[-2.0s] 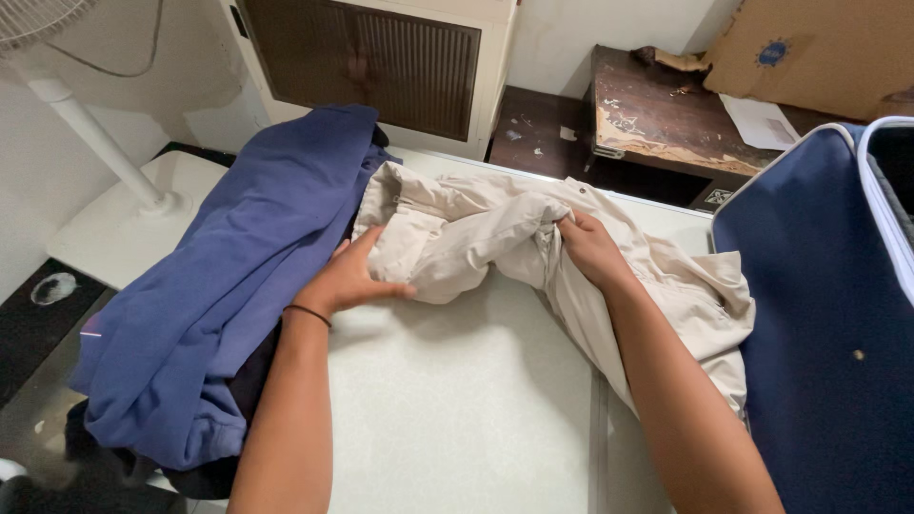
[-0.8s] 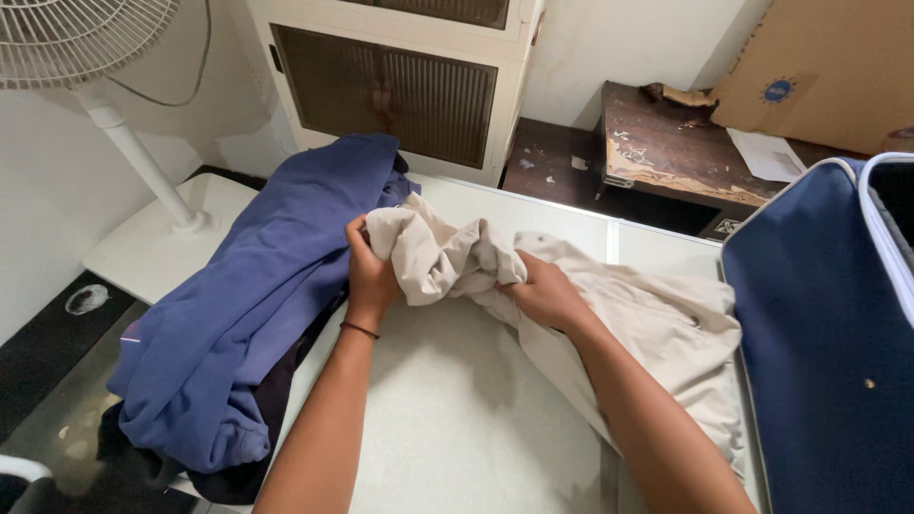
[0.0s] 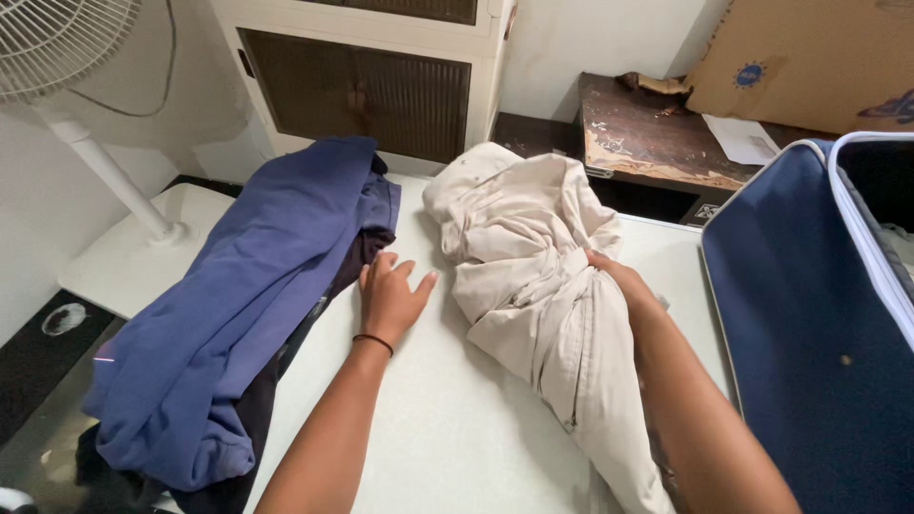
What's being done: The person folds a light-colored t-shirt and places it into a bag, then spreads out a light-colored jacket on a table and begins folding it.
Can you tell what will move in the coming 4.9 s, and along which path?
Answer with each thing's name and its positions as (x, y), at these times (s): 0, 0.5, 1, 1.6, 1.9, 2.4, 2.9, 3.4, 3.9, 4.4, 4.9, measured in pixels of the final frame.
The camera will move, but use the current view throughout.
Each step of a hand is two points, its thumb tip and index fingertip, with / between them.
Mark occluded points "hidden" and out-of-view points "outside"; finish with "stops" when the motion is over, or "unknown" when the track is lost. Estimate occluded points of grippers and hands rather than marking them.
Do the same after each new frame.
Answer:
light beige jacket: (543, 286) (545, 306) (528, 304) (504, 300) (505, 296) (501, 294) (505, 298) (511, 290) (516, 288) (505, 291) (509, 293)
left hand: (435, 279)/(414, 265) (479, 300)/(469, 273) (411, 253)/(425, 244) (360, 250)/(349, 236) (471, 295)/(471, 252) (467, 314)/(473, 309) (423, 311)/(422, 317) (383, 298)/(375, 293) (513, 355)/(523, 340) (452, 299)/(459, 305) (434, 282)/(442, 259)
right hand: (585, 252)/(567, 258) (557, 297)/(567, 263) (588, 288)/(585, 273) (645, 280)/(660, 254) (549, 286)/(549, 263) (533, 311)/(528, 297) (605, 324)/(593, 323) (648, 313)/(638, 308) (593, 335)/(586, 328) (610, 345)/(585, 352) (599, 313)/(588, 304)

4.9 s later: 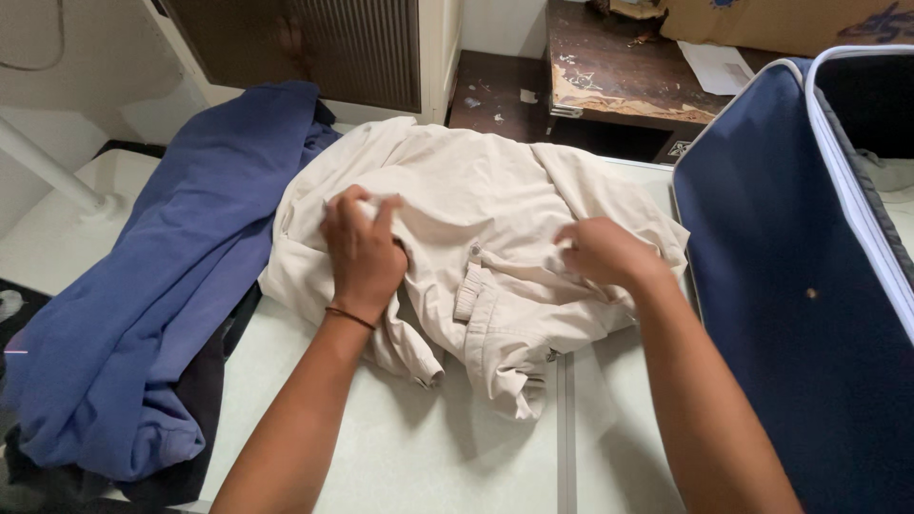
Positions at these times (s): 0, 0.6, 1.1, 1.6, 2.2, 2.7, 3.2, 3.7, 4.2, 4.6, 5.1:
light beige jacket: (471, 243) (476, 246) (474, 255) (470, 264) (472, 275) (468, 281) (475, 292) (485, 300) (480, 292) (480, 286) (484, 282)
left hand: (387, 237)/(393, 211) (390, 225)/(379, 222) (409, 235)/(389, 225) (363, 293)/(335, 280) (426, 262)/(409, 226) (457, 292)/(444, 244) (457, 315)/(445, 266) (313, 241)/(292, 221) (292, 241)/(275, 246) (266, 173)/(240, 184) (281, 230)/(208, 149)
right hand: (569, 257)/(557, 248) (526, 341)/(515, 341) (470, 248)/(488, 255) (467, 283)/(471, 246) (485, 266)/(486, 244) (493, 237)/(503, 211) (498, 262)/(509, 234) (407, 251)/(404, 220) (368, 251)/(361, 222) stops

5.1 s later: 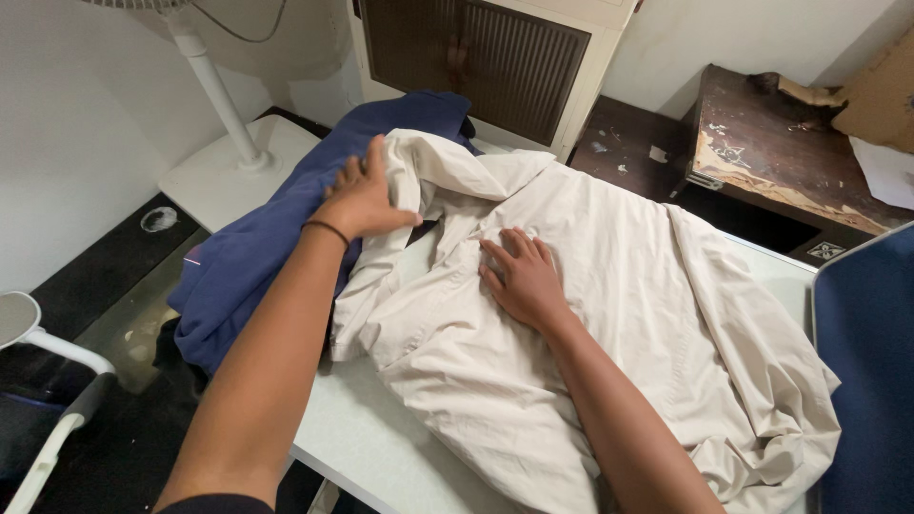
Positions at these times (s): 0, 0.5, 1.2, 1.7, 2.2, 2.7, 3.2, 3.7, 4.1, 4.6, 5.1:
light beige jacket: (586, 331) (581, 330) (589, 335) (598, 338) (587, 344) (581, 349) (585, 343) (577, 363) (577, 372) (572, 342) (577, 344)
left hand: (414, 225)/(378, 140) (388, 190)/(381, 191) (435, 243)/(426, 251) (463, 283)/(470, 270) (439, 331)/(439, 291) (409, 329)/(353, 359) (470, 288)/(439, 273) (437, 344)/(395, 313) (438, 313)/(405, 281) (513, 199)/(504, 173) (448, 137)/(442, 136)
right hand: (483, 270)/(484, 242) (432, 250)/(432, 240) (527, 232)/(528, 224) (535, 232)/(540, 236) (551, 246)/(555, 238) (544, 247)/(550, 245) (520, 254)/(541, 239) (528, 291)/(534, 277) (555, 281)/(561, 290) (561, 289)/(567, 300) (581, 292)/(595, 312)

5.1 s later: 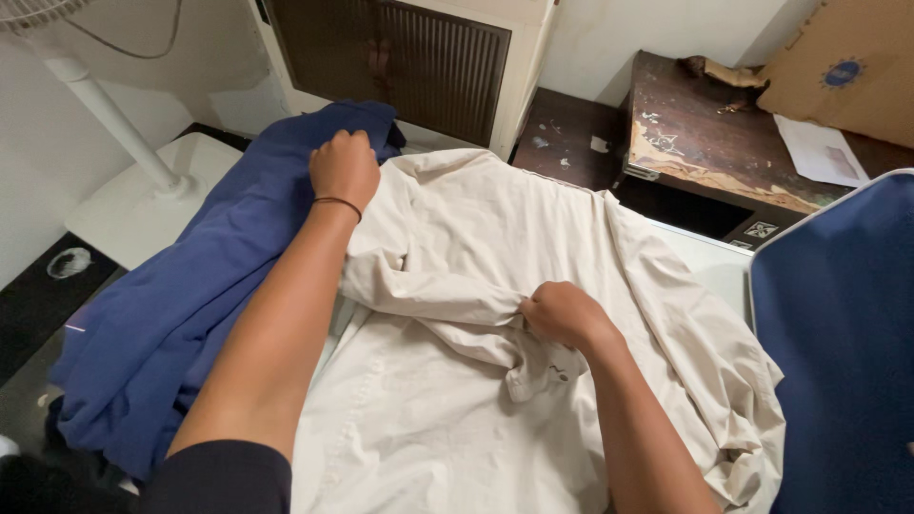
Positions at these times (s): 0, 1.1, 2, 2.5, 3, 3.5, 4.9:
light beige jacket: (528, 357) (528, 358) (534, 367) (535, 365) (533, 370) (537, 385) (536, 353)
left hand: (370, 151)/(365, 150) (384, 165)/(360, 144) (409, 266)/(400, 244) (510, 370)/(511, 326) (461, 421)/(511, 368) (486, 426)/(500, 393) (520, 267)/(496, 219)
right hand: (527, 302)/(544, 321) (484, 301)/(500, 262) (483, 304)/(495, 304) (592, 287)/(602, 279) (621, 319)/(640, 298) (616, 347)/(633, 327) (671, 292)/(697, 266)

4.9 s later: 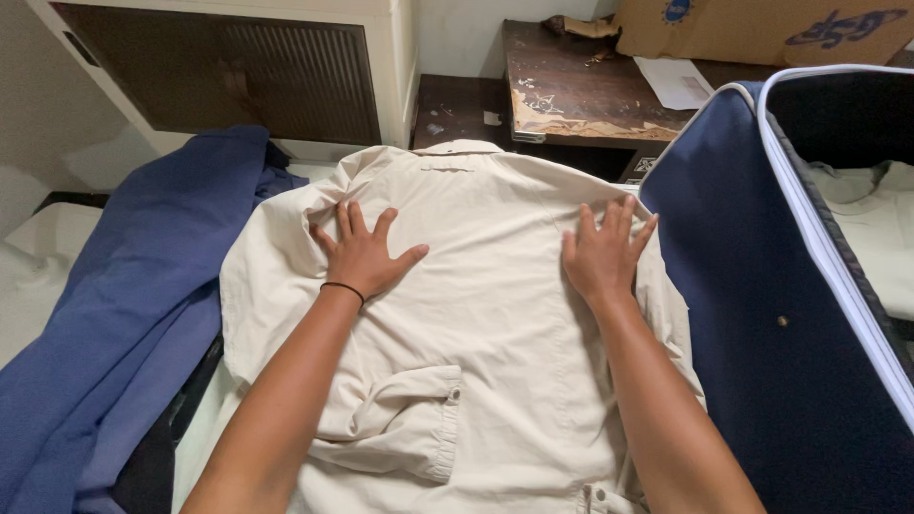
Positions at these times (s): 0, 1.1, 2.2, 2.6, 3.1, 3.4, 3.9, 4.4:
light beige jacket: (464, 328) (444, 356) (442, 355) (431, 345) (435, 339) (439, 342) (438, 375) (440, 382)
left hand: (425, 251)/(392, 211) (509, 268)/(506, 261) (527, 228)/(512, 227) (528, 201)/(515, 204) (519, 207)/(509, 176) (530, 230)/(529, 191) (523, 298)/(535, 278) (487, 295)/(480, 255)
right hand: (570, 236)/(586, 206) (562, 307)/(558, 263) (533, 330)/(531, 321) (524, 303)/(529, 291) (521, 310)/(531, 283) (517, 310)/(532, 282) (551, 362)/(576, 334) (523, 335)/(540, 293)

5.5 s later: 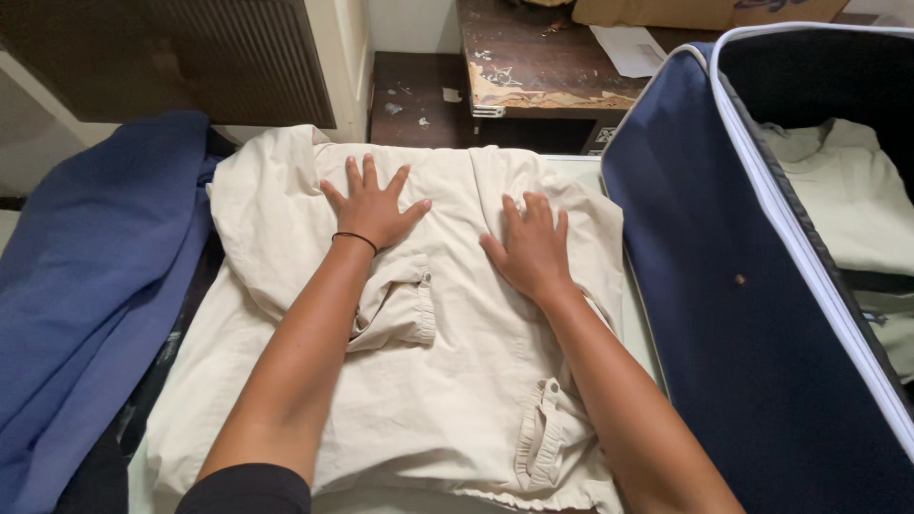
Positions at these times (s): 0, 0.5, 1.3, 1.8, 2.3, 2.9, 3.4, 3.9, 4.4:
left hand: (428, 207)/(404, 169) (516, 270)/(536, 245) (496, 224)/(497, 221) (485, 221)/(473, 190) (492, 245)/(478, 190) (484, 286)/(484, 232) (467, 286)/(460, 234) (443, 268)/(435, 215) (450, 265)/(427, 215)
right hand: (483, 241)/(509, 199) (565, 311)/(561, 257) (541, 311)/(536, 260) (557, 254)/(552, 255) (553, 269)/(560, 256) (543, 283)/(554, 245) (512, 296)/(528, 257) (511, 333)/(500, 262) (497, 306)/(501, 255)

